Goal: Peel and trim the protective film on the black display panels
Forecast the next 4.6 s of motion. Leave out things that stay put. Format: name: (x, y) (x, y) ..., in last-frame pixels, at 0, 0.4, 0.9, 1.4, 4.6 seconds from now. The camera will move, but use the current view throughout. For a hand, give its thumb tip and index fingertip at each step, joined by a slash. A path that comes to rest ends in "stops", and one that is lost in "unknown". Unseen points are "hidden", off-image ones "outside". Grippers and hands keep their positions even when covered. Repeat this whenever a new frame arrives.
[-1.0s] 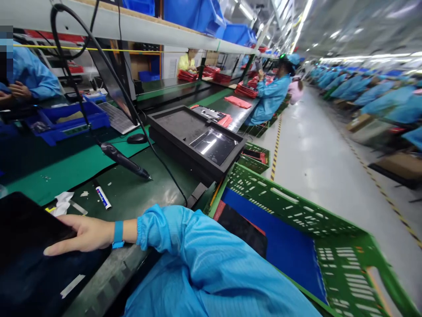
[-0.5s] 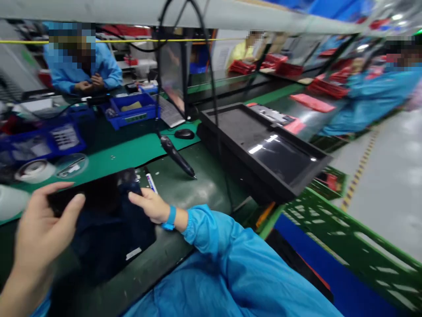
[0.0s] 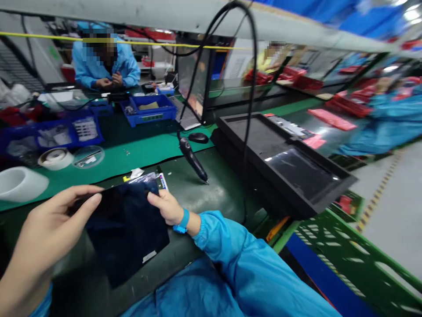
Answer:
black display panel with long white label: (125, 227) (128, 228) (130, 226) (102, 207) (106, 298)
left hand: (98, 196)/(97, 191) (96, 201)/(100, 190) (93, 209)/(97, 179) (44, 173)/(47, 167) outside
right hand: (145, 195)/(150, 205) (149, 196)/(157, 208) (150, 194)/(154, 205) (144, 199)/(137, 200) outside/(119, 294)

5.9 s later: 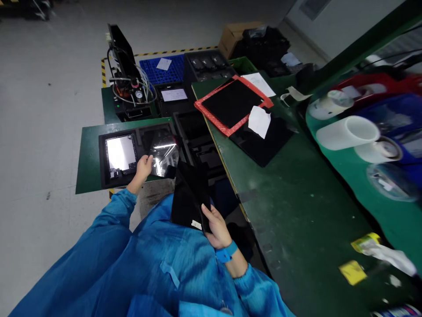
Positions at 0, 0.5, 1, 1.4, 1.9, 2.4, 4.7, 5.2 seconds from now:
black display panel with long white label: (191, 197) (191, 198) (192, 199) (190, 194) (183, 174) (176, 121) (168, 149) (168, 149)
black film-covered panel with small sticker: (163, 154) (157, 157) (159, 158) (167, 160) (167, 160) (167, 160) (188, 119) (286, 153)
left hand: (153, 157)/(150, 156) (144, 159)/(141, 159) (149, 154)/(145, 155) (174, 175)/(173, 178) (177, 175)/(178, 174) (179, 133)/(177, 124) (170, 114)/(168, 118) (246, 133)/(228, 132)
right hand: (201, 204)/(199, 203) (202, 205)/(199, 203) (207, 206)/(201, 202) (210, 207)/(205, 200) (203, 205)/(204, 201) (202, 204)/(201, 201) unknown

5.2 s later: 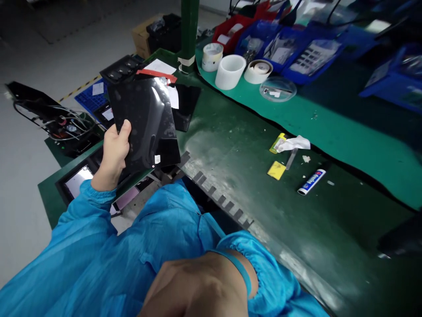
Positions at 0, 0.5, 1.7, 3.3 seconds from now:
black film-covered panel with small sticker: (142, 122) (128, 166) (155, 176) (217, 180)
left hand: (128, 120)/(131, 125) (124, 155)/(128, 159) (108, 168)/(107, 169) unknown

